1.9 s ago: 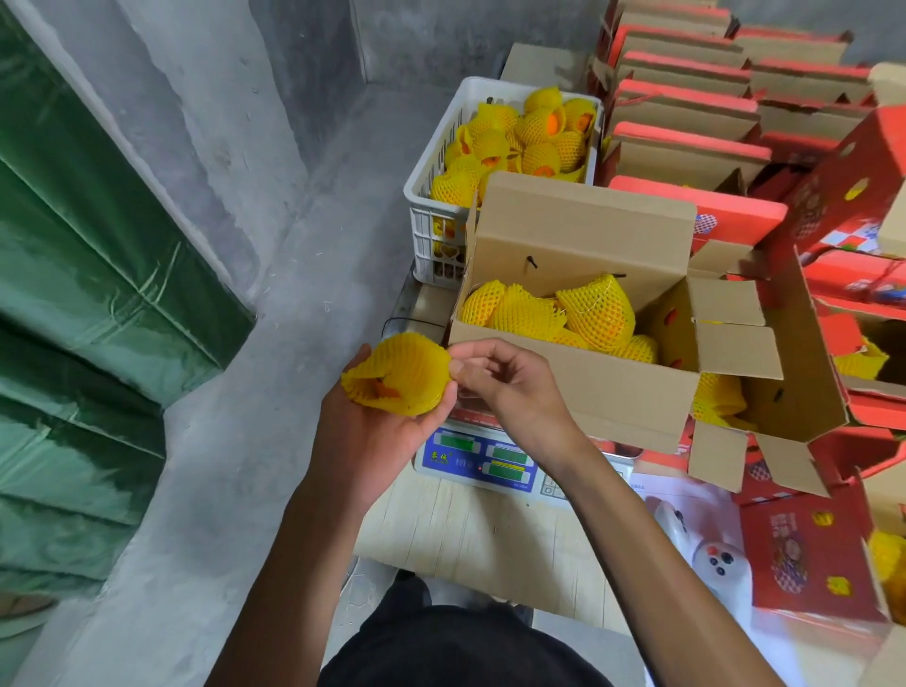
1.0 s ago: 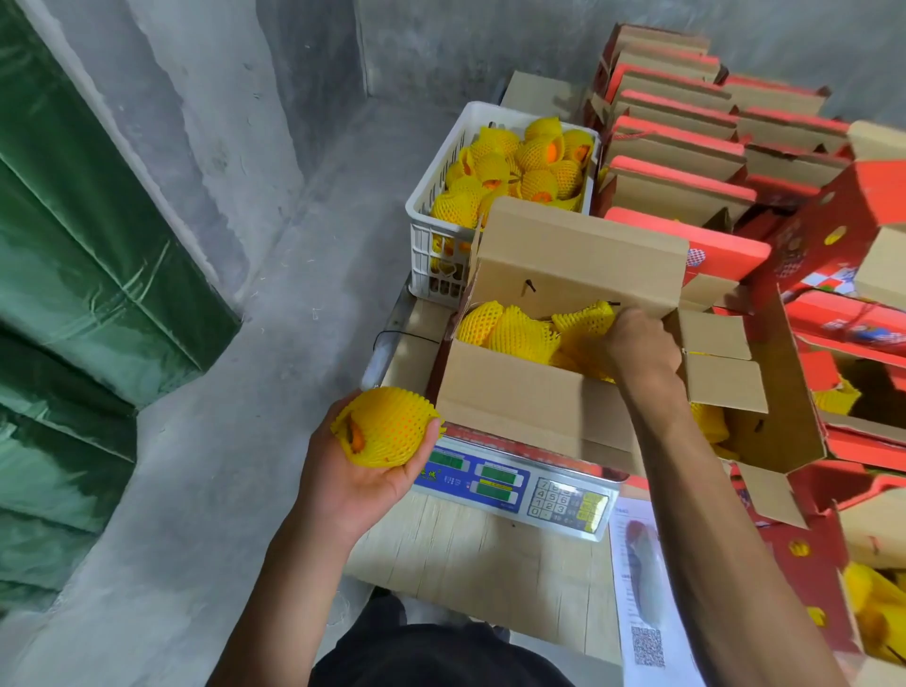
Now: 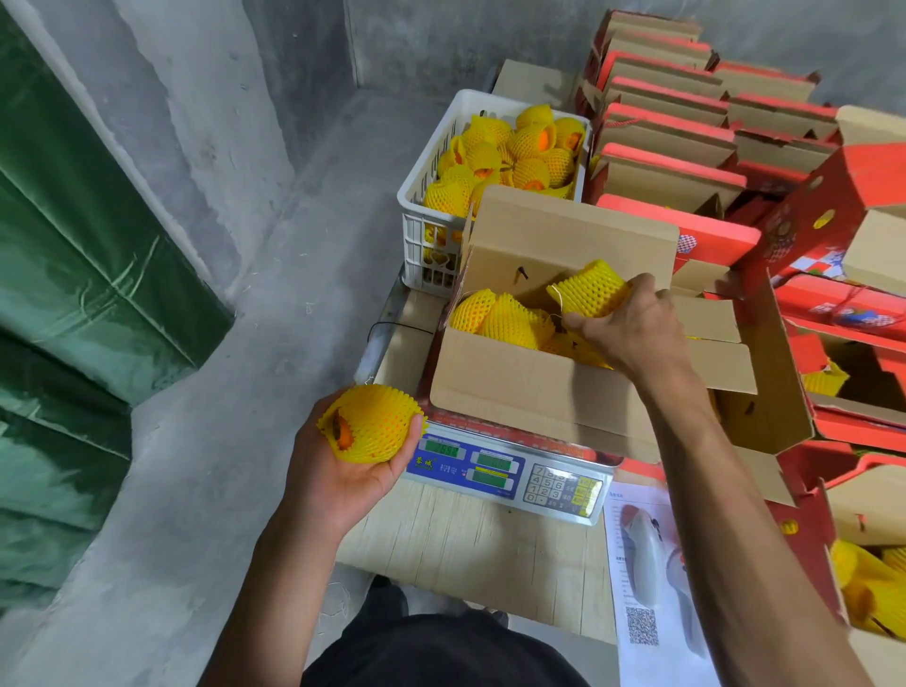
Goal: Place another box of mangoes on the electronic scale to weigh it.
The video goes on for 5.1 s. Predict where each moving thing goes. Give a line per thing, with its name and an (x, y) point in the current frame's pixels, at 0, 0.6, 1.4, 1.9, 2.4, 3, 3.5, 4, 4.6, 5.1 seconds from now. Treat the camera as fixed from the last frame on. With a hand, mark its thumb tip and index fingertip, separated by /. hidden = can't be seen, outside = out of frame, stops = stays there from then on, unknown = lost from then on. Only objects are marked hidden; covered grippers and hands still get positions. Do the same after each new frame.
mango in yellow foam net: (372, 424) (553, 314) hidden hidden hidden hidden hidden (592, 340) stops
mango in yellow foam net: (592, 292) (639, 276) (641, 282) (546, 278) (516, 275) (518, 281) (531, 254) (555, 150) (532, 188) (524, 190)
left hand: (358, 386)/(379, 376) (573, 289)/(535, 273) (590, 317)/(576, 296) (512, 268)/(534, 286) (491, 263)/(507, 284) (493, 255)/(509, 280) (518, 223)/(513, 234) (521, 139)/(511, 153) (492, 139)/(486, 160) (488, 130)/(480, 149)
right hand: (564, 314)/(628, 296) (613, 302)/(674, 272) (619, 310)/(679, 269) (531, 308)/(572, 262) (569, 283)/(548, 271) (551, 303)/(542, 298) (515, 261)/(567, 220) (537, 152)/(588, 125) (512, 184)/(546, 165) (536, 159)/(543, 157)

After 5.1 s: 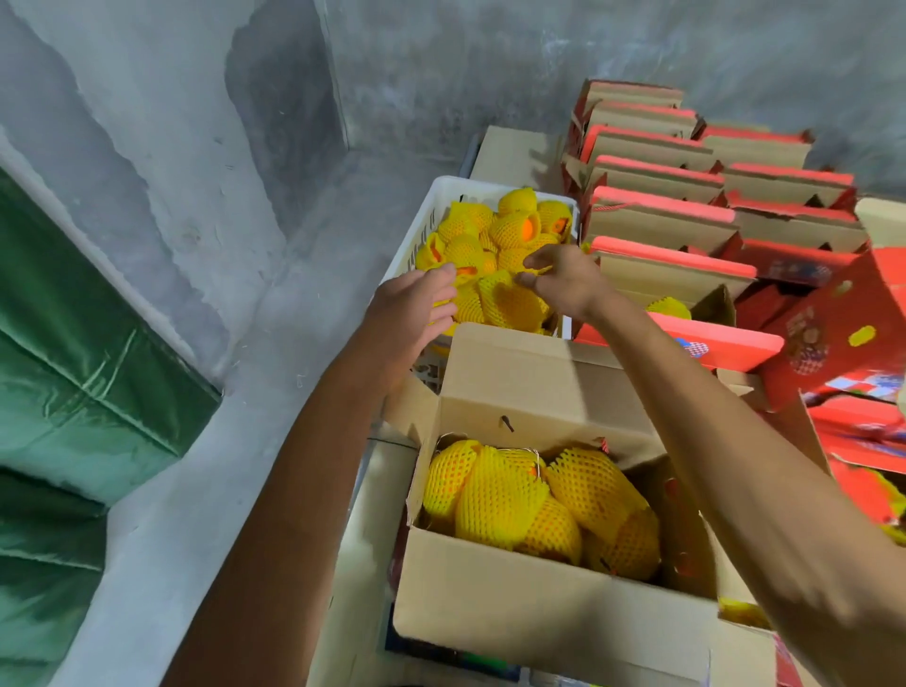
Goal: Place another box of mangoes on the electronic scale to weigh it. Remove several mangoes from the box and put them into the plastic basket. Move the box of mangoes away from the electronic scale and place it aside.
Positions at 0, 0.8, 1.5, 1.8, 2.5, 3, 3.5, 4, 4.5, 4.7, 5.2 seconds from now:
red cardboard fruit box: (559, 513) (561, 506) (588, 576) outside hidden hidden outside outside outside stops
left hand: (452, 272)/(447, 280) (586, 575)/(566, 530) outside outside unknown
right hand: (515, 276)/(524, 269) (558, 377)/(580, 345) (612, 465)/(620, 435) outside unknown

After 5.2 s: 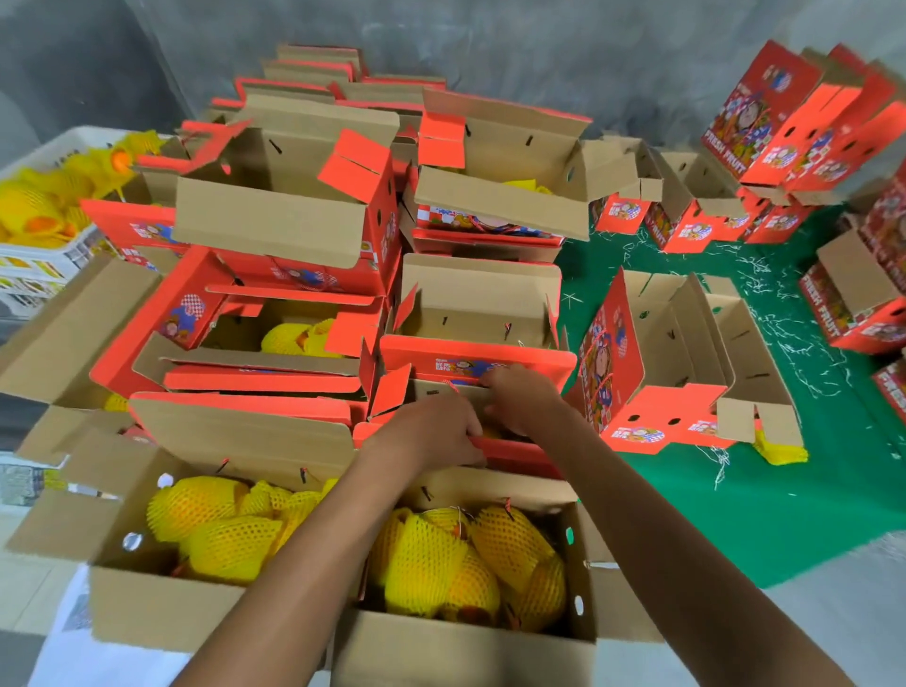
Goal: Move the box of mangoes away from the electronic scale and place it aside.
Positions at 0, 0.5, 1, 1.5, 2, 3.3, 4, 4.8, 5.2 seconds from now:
red cardboard fruit box: (460, 418) (460, 413) (500, 391) (495, 386) (480, 351) outside outside outside outside
left hand: (481, 454)/(472, 452) (476, 441)/(474, 424) (514, 418)/(512, 412) (510, 396)/(499, 382) (461, 373)/(451, 354) outside outside outside outside
right hand: (485, 399)/(489, 388) (480, 384)/(485, 378) (537, 331)/(522, 337) (581, 328)/(579, 328) (556, 221)/(551, 215) outside outside outside outside

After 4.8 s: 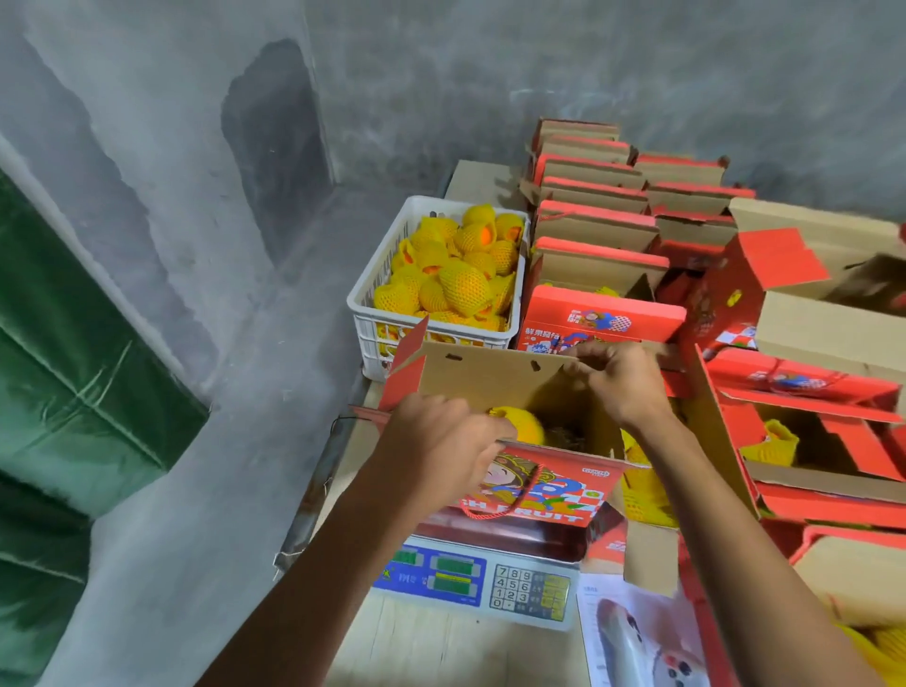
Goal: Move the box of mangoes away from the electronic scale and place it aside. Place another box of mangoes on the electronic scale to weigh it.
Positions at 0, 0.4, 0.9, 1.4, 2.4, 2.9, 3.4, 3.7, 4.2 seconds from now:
red cardboard fruit box: (507, 436) (506, 441) (502, 440) (494, 444) (493, 438) (495, 440) (493, 442) stops
left hand: (506, 432)/(522, 414) (503, 431)/(511, 422) (523, 435)/(516, 429) (446, 489)/(458, 445) (415, 467)/(384, 408) (383, 464)/(383, 439) (433, 436)/(448, 406) (469, 369)/(472, 336) (437, 305)/(435, 289)
right hand: (567, 364)/(564, 360) (564, 374)/(561, 369) (562, 375)/(559, 371) (522, 452)/(526, 446) (508, 488)/(519, 453) (491, 477)/(499, 453) (492, 439)/(493, 416) (485, 375)/(483, 351) (453, 301)/(479, 266)

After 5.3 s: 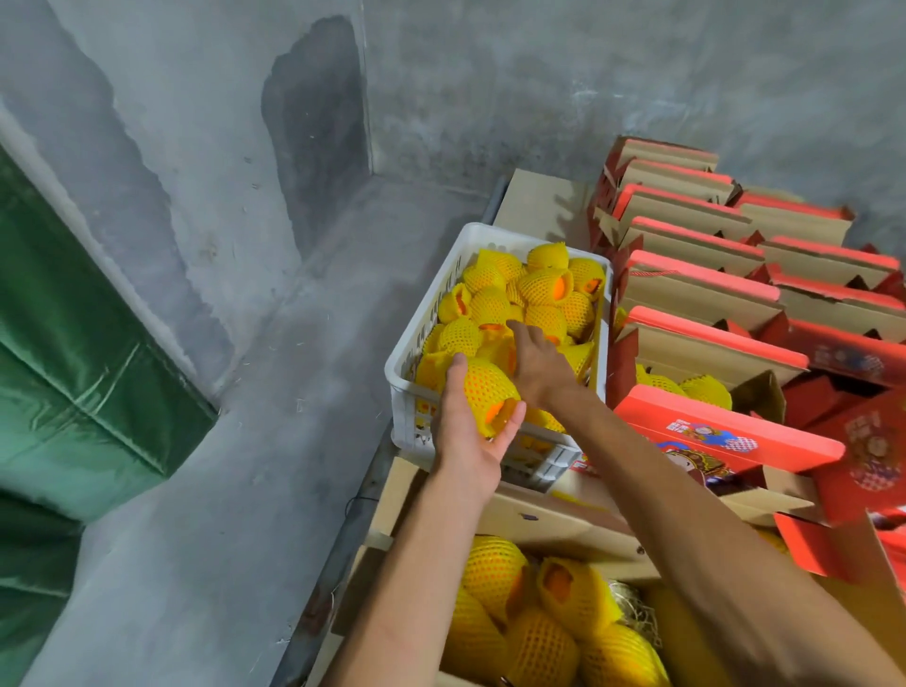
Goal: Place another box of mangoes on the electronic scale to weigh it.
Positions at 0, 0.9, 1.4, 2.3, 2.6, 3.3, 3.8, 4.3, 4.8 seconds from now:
mango in yellow foam net: (486, 395) (524, 479) (592, 665) (566, 610) (559, 614) (544, 622) (535, 627) stops
mango in yellow foam net: hidden (603, 433) (712, 665) outside outside (649, 660) (584, 607) (534, 595) (507, 605)
left hand: (470, 348)/(471, 367) (503, 435)/(518, 415) (583, 628)/(571, 565) (601, 657)/(559, 534) (580, 660)/(552, 564) outside/(640, 615) (626, 663)/(581, 552) (555, 672)/(537, 539) (579, 644)/(546, 561)
right hand: (491, 373)/(509, 325) (590, 422)/(574, 410) (714, 659)/(661, 613) outside/(716, 651) outside/(701, 661) (717, 663)/(619, 620) (673, 620)/(639, 634) (658, 613)/(632, 636) (648, 610)/(623, 635)

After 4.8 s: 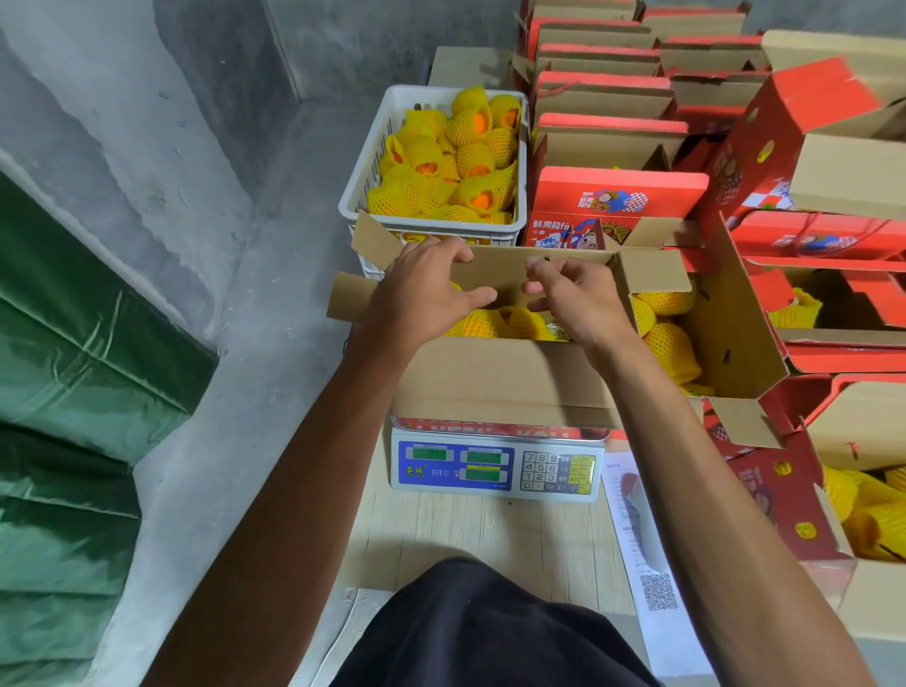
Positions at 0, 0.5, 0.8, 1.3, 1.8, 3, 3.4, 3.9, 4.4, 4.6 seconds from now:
mango in yellow foam net: (450, 304) (430, 312) stops
mango in yellow foam net: hidden hidden hidden (424, 173) (404, 185) (496, 224) (500, 264) (502, 282) (507, 280) (511, 282)
mango in yellow foam net: hidden hidden hidden (469, 184) (471, 192) (559, 242) (567, 309) (565, 317) hidden hidden
left hand: (493, 290)/(469, 257) (494, 272)/(476, 249) (482, 218)/(473, 195) (426, 188)/(409, 165) (415, 221)/(396, 186) (540, 223)/(496, 189) (542, 257)/(481, 215) (545, 282)/(488, 234) (544, 279)/(503, 246) (552, 271)/(504, 244)
right hand: (533, 255)/(526, 287) (518, 242)/(511, 266) (494, 197)/(488, 217) (459, 184)/(475, 170) (455, 200)/(484, 175) (542, 223)/(561, 217) (554, 280)/(592, 246) (561, 243)/(547, 274) (536, 247)/(520, 288) (551, 245)/(541, 289)

